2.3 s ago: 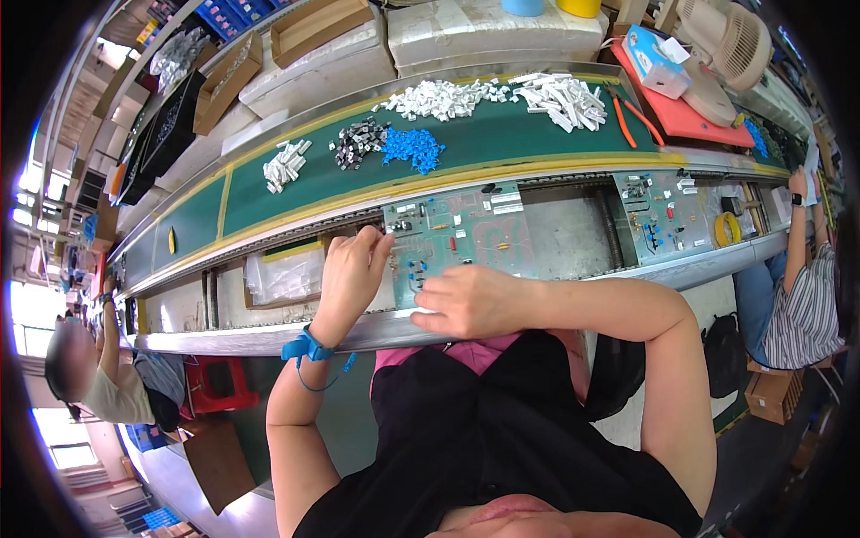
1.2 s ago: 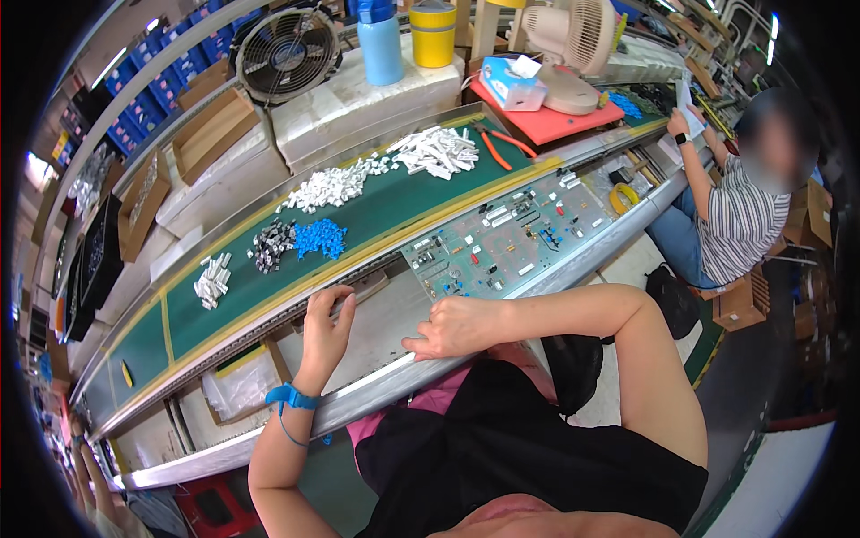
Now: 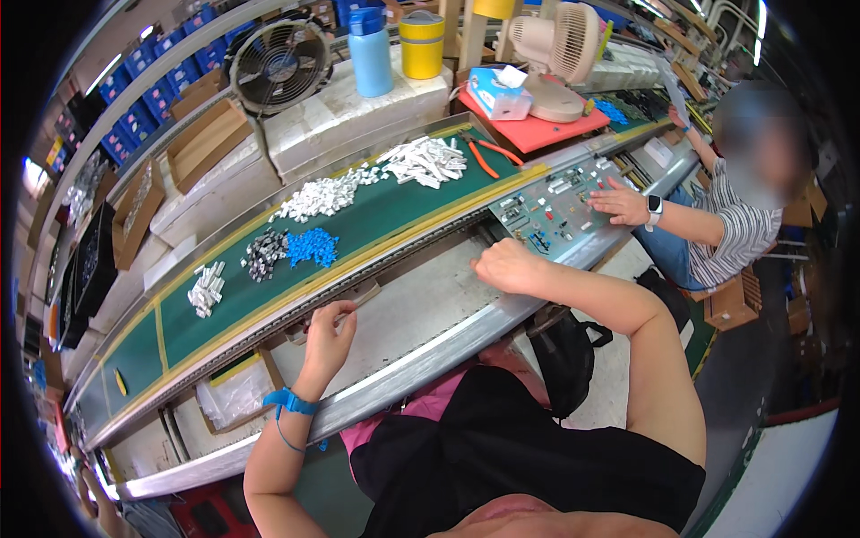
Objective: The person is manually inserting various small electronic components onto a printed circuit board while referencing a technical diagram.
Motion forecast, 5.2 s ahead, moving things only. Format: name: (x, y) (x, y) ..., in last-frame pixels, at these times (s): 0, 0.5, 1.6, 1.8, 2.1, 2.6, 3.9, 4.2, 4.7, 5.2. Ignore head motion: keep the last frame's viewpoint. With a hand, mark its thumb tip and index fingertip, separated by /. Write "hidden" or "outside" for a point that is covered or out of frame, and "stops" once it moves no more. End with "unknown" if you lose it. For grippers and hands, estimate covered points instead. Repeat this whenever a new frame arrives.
green circuit board: hidden hidden hidden hidden hidden hidden (124, 463) (127, 460) (175, 428) (279, 377)
left hand: (354, 318)/(353, 309) (380, 347)/(377, 337) (386, 355)/(386, 344) (383, 346)/(382, 339) (382, 345)/(380, 338) (382, 343)/(380, 336) (145, 456)/(135, 465) (146, 452)/(138, 465) (214, 447)/(197, 436) (319, 331)/(313, 323)
right hand: (486, 272)/(482, 264) (365, 320)/(353, 316) (389, 346)/(397, 333) (386, 339)/(390, 329) (383, 335)/(384, 327) (384, 333)/(384, 324) (376, 313)/(374, 310) (376, 315)/(374, 312) (361, 268)/(356, 264) (355, 235)/(351, 231)

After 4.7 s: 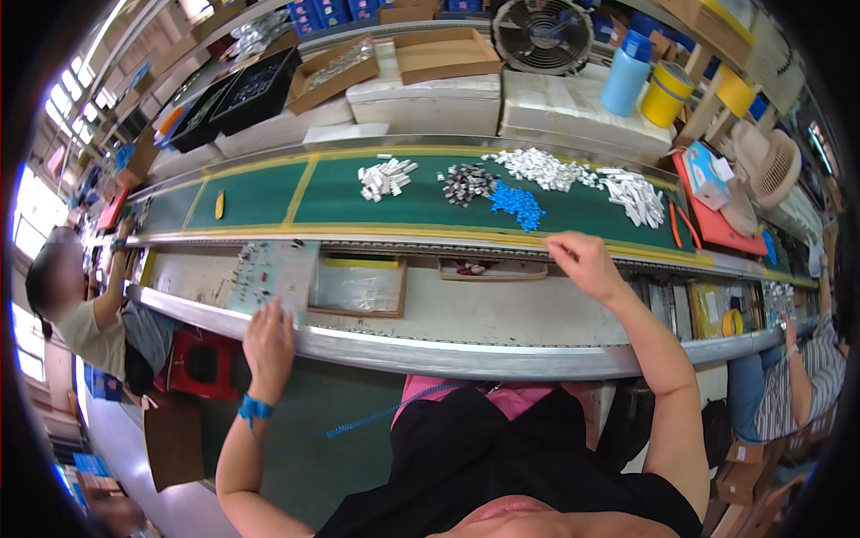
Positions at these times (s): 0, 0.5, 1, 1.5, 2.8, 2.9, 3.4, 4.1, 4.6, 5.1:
green circuit board: (274, 278) (482, 297) (540, 301) stops
small blue capacitor: hidden hidden (535, 221) (484, 302) (509, 311) (509, 311) (509, 311) (509, 311) (509, 311) hidden
small black and silver component: hidden hidden hidden (495, 194) (489, 263) (490, 264) (497, 270) stops
small blue capacitor: hidden hidden hidden hidden hidden hidden hidden hidden (526, 225) (515, 310)
left hand: (287, 317)/(278, 297) (489, 280)/(487, 270) (496, 209)/(491, 205) (499, 210)/(493, 208) (494, 271)/(495, 263) (491, 287)/(494, 279) (481, 312)/(484, 303) (493, 311)/(494, 301) (497, 211)/(493, 208) (498, 210)/(495, 206)
right hand: (552, 251)/(548, 244) (551, 219)/(549, 214) (544, 224)/(541, 219) (496, 310)/(490, 300) (538, 247)/(534, 238) (539, 237)/(533, 227) (535, 233)/(529, 226) (529, 228)/(529, 225) (534, 229)/(536, 226) (524, 309)/(522, 303)

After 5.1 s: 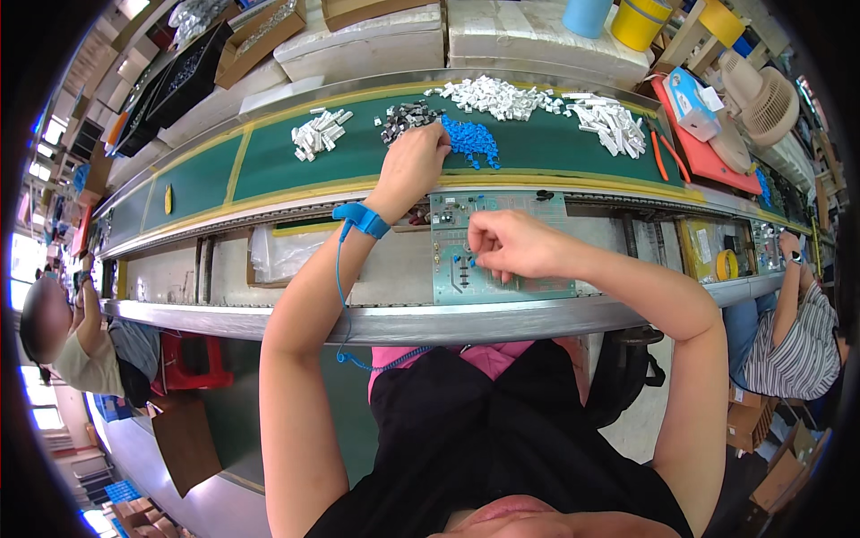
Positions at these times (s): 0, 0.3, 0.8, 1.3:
small blue capacitor: (447, 141) (451, 149) (455, 217) (457, 266)
left hand: (446, 148)/(442, 144) (444, 156)/(443, 148) (448, 227)/(446, 215) (452, 275)/(452, 265)
right hand: (484, 258)/(481, 251) (492, 272)/(477, 267) (488, 275)/(474, 270) (482, 261)/(480, 250)

